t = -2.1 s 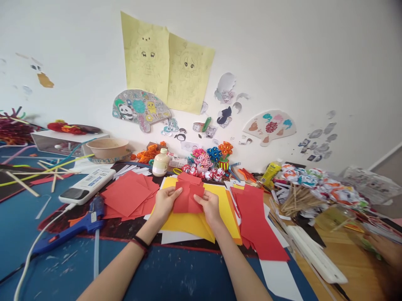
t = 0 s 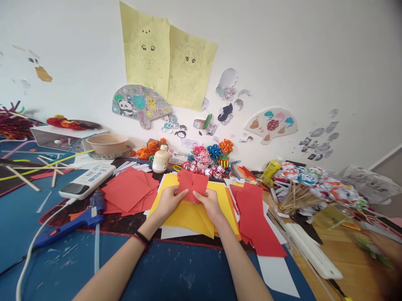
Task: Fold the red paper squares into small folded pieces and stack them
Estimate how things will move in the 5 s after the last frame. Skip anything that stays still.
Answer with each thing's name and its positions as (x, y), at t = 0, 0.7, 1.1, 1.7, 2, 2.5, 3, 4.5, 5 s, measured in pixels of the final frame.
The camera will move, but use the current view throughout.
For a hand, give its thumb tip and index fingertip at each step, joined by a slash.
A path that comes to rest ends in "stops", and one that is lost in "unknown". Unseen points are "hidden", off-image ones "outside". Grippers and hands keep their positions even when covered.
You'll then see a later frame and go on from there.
red paper square: (192, 187) (192, 185) (196, 185) (195, 186) (188, 179) (185, 174) (190, 173) stops
red paper square: (128, 189) (128, 189) (128, 189) (128, 189) (128, 189) (115, 186) (119, 184) (188, 188) (187, 192)
left hand: (188, 190)/(181, 197) (186, 186)/(180, 196) (188, 190)/(185, 197) (187, 191)/(183, 197) (189, 187)/(187, 192) (147, 185)/(144, 179) (144, 184)/(147, 189) (191, 191)/(192, 190) (188, 183)/(186, 190)
right hand: (195, 192)/(193, 193) (198, 189)/(197, 198) (193, 194)/(198, 201) (194, 194)/(199, 202) (195, 188)/(196, 195) (198, 175)/(202, 181) (193, 186)/(190, 191) (191, 186)/(196, 196) (196, 184)/(195, 185)

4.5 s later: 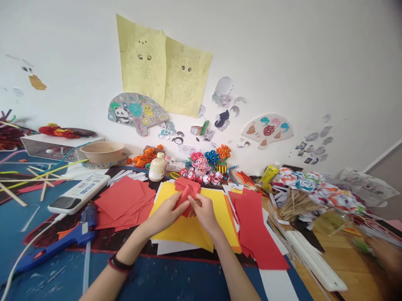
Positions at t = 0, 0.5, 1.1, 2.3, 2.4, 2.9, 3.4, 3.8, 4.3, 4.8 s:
red paper square: (186, 201) (185, 205) (182, 209) (179, 216) (180, 216) (185, 214) (188, 208) (192, 205) (196, 200) (190, 211)
left hand: (189, 203)/(190, 200) (186, 194)/(184, 202) (185, 193)/(185, 198) (180, 192)/(176, 201) (180, 192)/(176, 200) (184, 196)/(178, 206) (187, 199)/(177, 209) (189, 203)/(179, 213) (189, 203)/(185, 213) (187, 200)/(181, 211)
right hand: (189, 196)/(194, 207) (194, 194)/(193, 196) (192, 196)/(192, 200) (191, 200)/(192, 213) (191, 200)/(192, 213) (193, 199)/(192, 208) (198, 195)/(196, 203) (202, 193)/(202, 204) (207, 190)/(204, 197) (198, 199)/(197, 206)

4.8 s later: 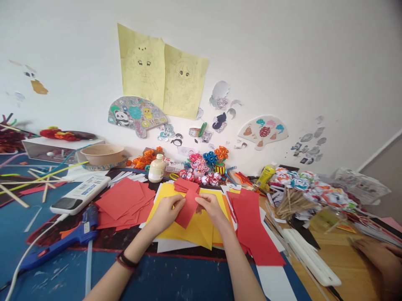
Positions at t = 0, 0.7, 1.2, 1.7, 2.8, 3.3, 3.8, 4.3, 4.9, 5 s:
red paper square: (188, 209) (196, 206) (187, 204) (189, 218) (194, 194) (187, 200) (190, 194) (191, 198) (188, 203) (188, 201)
left hand: (185, 199)/(180, 210) (182, 205)/(179, 213) (180, 193)/(179, 198) (183, 197)/(180, 204) (186, 200)/(187, 193) (174, 189)/(176, 193) (188, 200)/(188, 185) (192, 209)/(195, 192) (191, 204)/(192, 189) (192, 208)/(194, 189)
right hand: (196, 198)/(195, 205) (203, 191)/(203, 196) (196, 195)/(196, 199) (190, 207)/(189, 210) (195, 199)/(193, 187) (194, 200)/(191, 198) (193, 197)/(188, 192) (191, 203)/(189, 203) (193, 200)/(191, 197) (193, 201)/(191, 200)

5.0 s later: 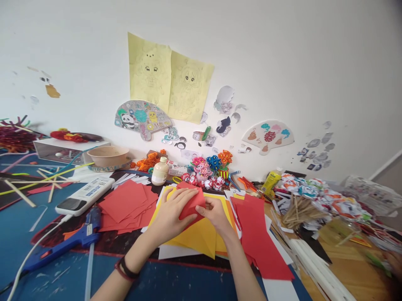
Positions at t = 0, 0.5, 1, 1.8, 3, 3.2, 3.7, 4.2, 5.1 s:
red paper square: (192, 207) (191, 217) (191, 219) (193, 223) (178, 200) (177, 195) (198, 200) (189, 213) (187, 232)
left hand: (196, 213)/(199, 194) (194, 210)/(185, 217) (191, 206)/(186, 215) (187, 214)/(186, 220) (169, 188)/(169, 192) (168, 186)/(168, 188) (194, 209)/(193, 198) (187, 200)/(187, 200) (190, 206)/(192, 210)
right hand: (196, 206)/(195, 205) (195, 204)/(200, 194) (196, 203)/(196, 210) (199, 203)/(199, 209) (198, 209)/(196, 215) (195, 207)/(193, 200) (197, 205)/(196, 193) (199, 206)/(193, 204) (194, 207)/(191, 213)

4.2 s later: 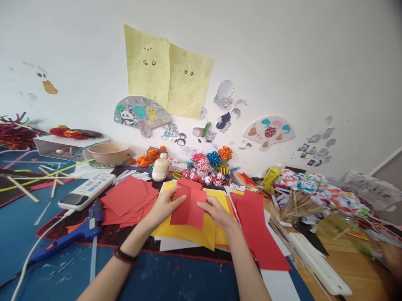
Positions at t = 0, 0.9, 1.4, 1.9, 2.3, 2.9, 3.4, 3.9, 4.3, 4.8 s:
red paper square: (189, 207) (187, 225) (190, 219) (189, 219) (190, 213) (189, 208) (189, 199) (189, 198) (177, 193) (188, 200)
left hand: (187, 195)/(187, 195) (190, 201)/(191, 204) (189, 198)/(190, 201) (185, 199)/(183, 203) (183, 197)/(182, 199) (184, 197)/(178, 206) (187, 199)/(187, 200) (185, 198)/(184, 198) (182, 194)/(182, 193) (186, 200)/(182, 197)
right hand: (199, 201)/(193, 199) (194, 201)/(191, 207) (196, 200)/(194, 202) (196, 203)/(197, 206) (199, 199)/(198, 201) (197, 203)/(195, 198) (195, 203)/(193, 202) (194, 202)/(193, 203) (200, 199)/(200, 202) (193, 202)/(198, 211)

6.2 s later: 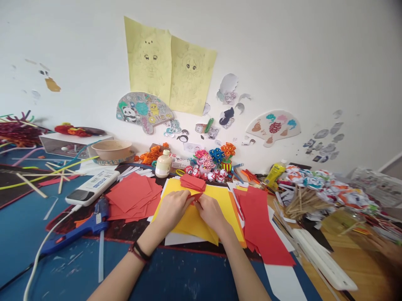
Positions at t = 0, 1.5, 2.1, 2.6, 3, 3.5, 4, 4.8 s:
red paper square: (195, 197) (197, 180) stops
red paper square: (129, 193) (121, 192) (182, 192) (194, 191) (188, 189) (187, 199) (187, 198) (186, 205)
left hand: (192, 197)/(188, 202) (143, 190)/(144, 195) (173, 177)/(176, 178) (187, 187)/(190, 180) (193, 194)/(190, 194) (188, 189)/(189, 189) (190, 191)/(189, 190) (187, 188)/(187, 192)
right hand: (197, 202)/(192, 200) (212, 187)/(209, 197) (191, 193)/(190, 198) unknown

